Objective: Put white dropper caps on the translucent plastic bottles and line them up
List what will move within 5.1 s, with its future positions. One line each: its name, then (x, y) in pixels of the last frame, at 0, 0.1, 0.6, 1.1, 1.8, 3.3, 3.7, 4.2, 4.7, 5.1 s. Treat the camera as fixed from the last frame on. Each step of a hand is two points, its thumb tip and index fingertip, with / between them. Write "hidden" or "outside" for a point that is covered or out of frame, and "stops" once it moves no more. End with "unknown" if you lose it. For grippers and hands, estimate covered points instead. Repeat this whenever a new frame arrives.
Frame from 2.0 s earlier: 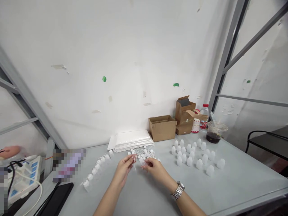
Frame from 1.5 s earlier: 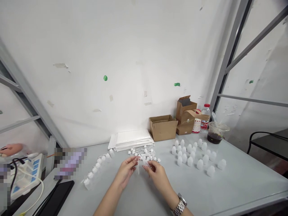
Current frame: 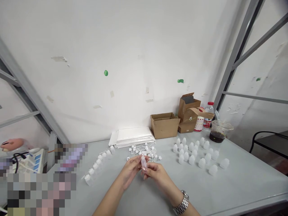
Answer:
right hand: (143, 168)/(142, 172) (144, 169)/(142, 175) (143, 167)/(144, 166) (143, 168)/(142, 173) (145, 167)/(144, 167) (143, 164)/(142, 170) (146, 165)/(144, 162) (145, 163)/(145, 173) (146, 165)/(144, 164) (146, 165)/(145, 164)

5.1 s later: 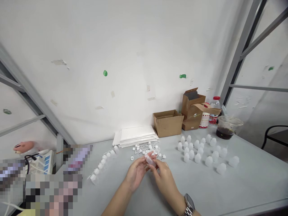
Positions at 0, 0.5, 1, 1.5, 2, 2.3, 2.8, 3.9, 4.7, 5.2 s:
white dropper cap: (132, 158) (132, 158) (132, 158) (132, 158) (132, 157) (132, 156) (132, 152) (132, 149) (144, 157) (146, 156)
left hand: (146, 158)/(152, 152) (146, 158)/(153, 153) (147, 158)/(154, 154) (147, 155)/(151, 155) (134, 153)/(129, 155) (132, 157)/(131, 160) (132, 154)/(133, 151) (134, 149)/(135, 147) (147, 157)/(149, 157) (146, 156)/(148, 153)
right hand: (150, 164)/(149, 163) (149, 161)/(150, 169) (152, 162)/(149, 170) (148, 163)/(148, 169) (151, 160)/(150, 164) (150, 165)/(148, 166) (149, 164)/(148, 166) (149, 163)/(150, 164) (147, 168)/(148, 171) (149, 165)/(150, 168)

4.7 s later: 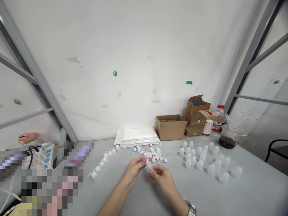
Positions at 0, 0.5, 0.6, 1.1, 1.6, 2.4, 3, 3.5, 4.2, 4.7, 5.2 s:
translucent plastic bottle: (150, 168) (151, 167) (152, 166) (152, 167) (152, 164) (152, 165) (153, 165) (153, 165) (155, 161) (157, 162) (152, 165)
white dropper cap: (146, 159) (148, 158) (148, 158) (148, 158) (147, 158) (148, 160) (148, 159) (149, 160) (151, 159) (153, 161) (146, 160)
thin white cap tether: (148, 163) hidden hidden hidden hidden (143, 165) hidden hidden hidden (151, 163) (140, 156)
left hand: (149, 159)/(150, 159) (148, 158)/(150, 155) (148, 158)/(150, 156) (149, 158)/(149, 154) (147, 157)/(149, 155) (147, 157)/(149, 156) (148, 158)/(150, 156) (148, 157)/(150, 155) (151, 164)/(152, 164) (151, 163)/(153, 170) (139, 152)/(139, 148)
right hand: (149, 170)/(149, 173) (151, 167)/(151, 170) (151, 166)/(152, 168) (154, 162)/(154, 168) (154, 160)/(151, 171) (150, 167)/(148, 166) (151, 165)/(152, 166) (151, 165)/(153, 167) (157, 160)/(156, 166) (157, 162)/(157, 165) (152, 166)/(152, 167)

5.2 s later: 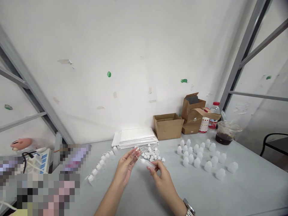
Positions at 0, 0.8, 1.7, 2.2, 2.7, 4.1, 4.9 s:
translucent plastic bottle: (150, 166) (150, 165) (150, 166) (145, 171) (87, 200) (88, 188) (88, 188)
translucent plastic bottle: (185, 161) (185, 161) (185, 161) (185, 161) (185, 161) (187, 162) (178, 164)
white dropper cap: (143, 161) (143, 161) (144, 162) (141, 166) (85, 196) (87, 185) (87, 185)
thin white cap tether: (137, 157) (137, 160) (140, 162) hidden hidden hidden hidden
left hand: (136, 152)/(136, 149) (138, 153)/(140, 152) (142, 156)/(143, 155) (147, 171)/(146, 163) (90, 199)/(87, 196) (132, 189)/(128, 186) (153, 154)/(149, 152)
right hand: (150, 167)/(150, 167) (149, 167)/(149, 168) (149, 168)/(150, 170) (149, 168)/(144, 178) (145, 171)/(141, 174) (182, 162)/(184, 157) (176, 163)/(176, 162)

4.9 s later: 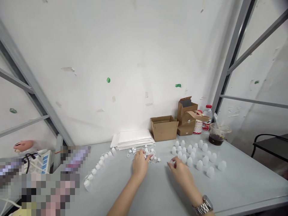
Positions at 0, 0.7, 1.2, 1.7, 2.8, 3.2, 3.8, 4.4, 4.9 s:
translucent plastic bottle: (172, 163) (151, 160) (145, 168) (149, 165) (148, 163) (147, 164) (148, 162) (148, 163) (149, 160)
thin white cap tether: hidden (134, 152) (134, 151) (132, 150) (144, 154) (144, 156) (147, 157) (147, 158) (147, 156)
left hand: (150, 154)/(146, 153) (135, 147)/(134, 150) (136, 150)/(135, 149) (130, 149)/(130, 147) (144, 154)/(145, 153) (145, 155)/(147, 155) (147, 156)/(152, 157) (148, 157)/(152, 157) (149, 158)/(152, 152)
right hand: (171, 162)/(171, 162) (150, 159)/(150, 158) (147, 172)/(146, 171) (151, 166)/(148, 164) (148, 167)/(148, 164) (148, 167)/(146, 164) (148, 163)/(146, 163) (148, 165)/(147, 166) (151, 161)/(148, 163)

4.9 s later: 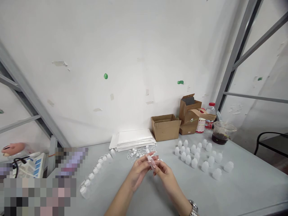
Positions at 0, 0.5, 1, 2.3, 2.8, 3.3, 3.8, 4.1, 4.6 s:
translucent plastic bottle: (152, 163) (152, 164) (152, 163) (152, 163) (152, 164) (152, 163) (153, 165) (151, 162) (157, 157)
thin white cap tether: (149, 158) (148, 158) (148, 158) (149, 157) (149, 157) (148, 155) (151, 159) (148, 155) (155, 152)
left hand: (151, 161)/(154, 153) (149, 161)/(152, 151) (148, 158)/(153, 152) (147, 159)/(154, 153) (147, 159)/(153, 154) (148, 159)/(154, 155) (152, 158)/(156, 157) (147, 154)/(152, 155) (140, 156)/(134, 155)

